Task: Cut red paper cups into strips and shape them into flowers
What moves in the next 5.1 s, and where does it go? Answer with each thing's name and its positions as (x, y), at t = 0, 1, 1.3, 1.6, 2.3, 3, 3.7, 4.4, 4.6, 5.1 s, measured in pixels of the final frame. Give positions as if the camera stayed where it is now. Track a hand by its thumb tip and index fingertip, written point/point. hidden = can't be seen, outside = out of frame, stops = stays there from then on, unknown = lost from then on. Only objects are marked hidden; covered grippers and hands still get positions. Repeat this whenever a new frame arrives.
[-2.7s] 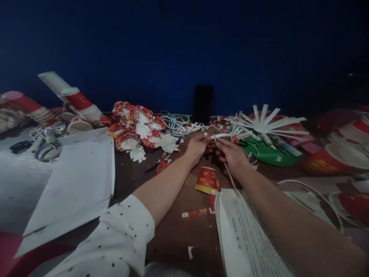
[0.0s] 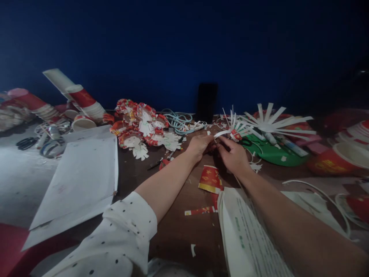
left hand: (217, 135)/(211, 137) (215, 137)/(214, 140) (217, 137)/(215, 140) (219, 136)/(216, 138) (218, 138)/(217, 140) (220, 137)/(219, 141) (221, 136)/(216, 140) (219, 138)/(219, 141) stops
right hand: (218, 143)/(214, 135) (218, 144)/(214, 139) (221, 143)/(215, 139) (220, 142)/(216, 137) (220, 138)/(216, 138) (223, 136)/(219, 139) (219, 141)/(217, 137) (222, 137)/(218, 138) stops

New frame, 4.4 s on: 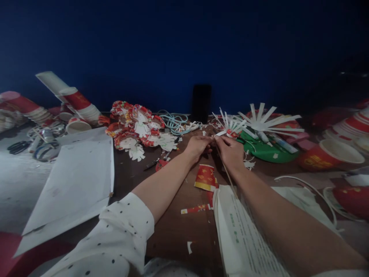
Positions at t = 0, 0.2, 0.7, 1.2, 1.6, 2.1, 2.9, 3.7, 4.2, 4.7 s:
red and white paper cup cut into strips: (230, 130) (232, 130) (233, 130) (204, 126) (228, 126) (232, 131) stops
right hand: (216, 136)/(212, 138) (217, 136)/(213, 139) (218, 137)/(213, 140) (215, 138)/(211, 136) (214, 137)/(212, 141) (216, 136)/(214, 141) (214, 139)/(211, 137) (217, 137)/(214, 135) (218, 136)/(216, 145) (217, 137)/(216, 146)

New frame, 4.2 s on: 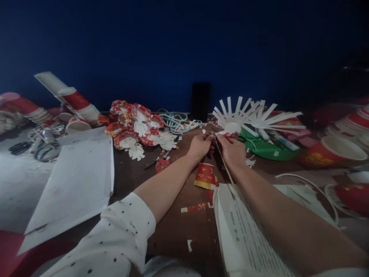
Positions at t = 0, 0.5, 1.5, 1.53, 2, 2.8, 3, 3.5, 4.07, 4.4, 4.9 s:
red and white paper cup cut into strips: (232, 129) (231, 129) (229, 130) (229, 130) (229, 129) (224, 126) (220, 127) (203, 133) (225, 127) (223, 128) (215, 128)
right hand: (217, 135)/(216, 143) (216, 135)/(216, 144) (216, 136)/(214, 144) (216, 135)/(213, 144) (214, 139)/(211, 136) (215, 139)/(211, 138) (215, 139)/(211, 142) (213, 142)/(208, 136) (209, 140)/(208, 142) (208, 140)/(208, 141) (212, 138)/(211, 140)

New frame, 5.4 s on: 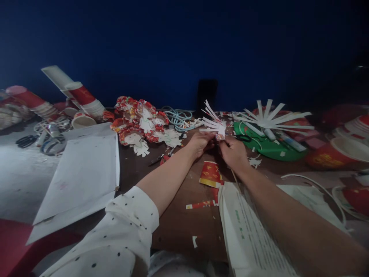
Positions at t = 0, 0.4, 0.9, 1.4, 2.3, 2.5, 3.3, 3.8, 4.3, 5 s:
red and white paper cup cut into strips: (220, 129) (228, 128) (225, 128) (224, 127) (231, 124) (225, 124) (224, 122) (229, 127) stops
thin wooden skewer: (232, 170) (230, 170) (228, 166) (230, 166) (234, 167) (235, 166) (228, 161) (231, 160) (228, 162) (231, 166)
left hand: (218, 133)/(216, 135) (219, 132)/(216, 134) (219, 129)/(216, 131) (218, 128)/(216, 130) (205, 115)/(211, 125) unknown
right hand: (218, 138)/(217, 147) (216, 137)/(217, 142) (214, 140)/(216, 140) (214, 140)/(215, 137) (223, 135)/(221, 134) (225, 134)/(223, 131) (215, 139)/(215, 134) (219, 137)/(221, 133) (213, 139)/(216, 137) (217, 136)/(218, 138)

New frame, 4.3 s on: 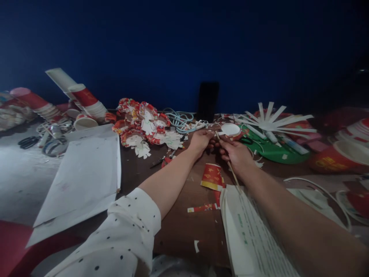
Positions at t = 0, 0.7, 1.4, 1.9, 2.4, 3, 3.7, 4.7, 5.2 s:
left hand: (215, 132)/(215, 136) (219, 132)/(213, 135) (220, 134)/(221, 136) (220, 132)/(217, 136) (220, 135)/(217, 137) stops
right hand: (215, 141)/(218, 139) (219, 139)/(220, 140) (219, 139)/(221, 147) (217, 141)/(220, 144) (220, 138)/(220, 141) (222, 139)/(222, 141) (218, 140)/(220, 142) (220, 139)/(223, 137) (219, 140)/(223, 139)

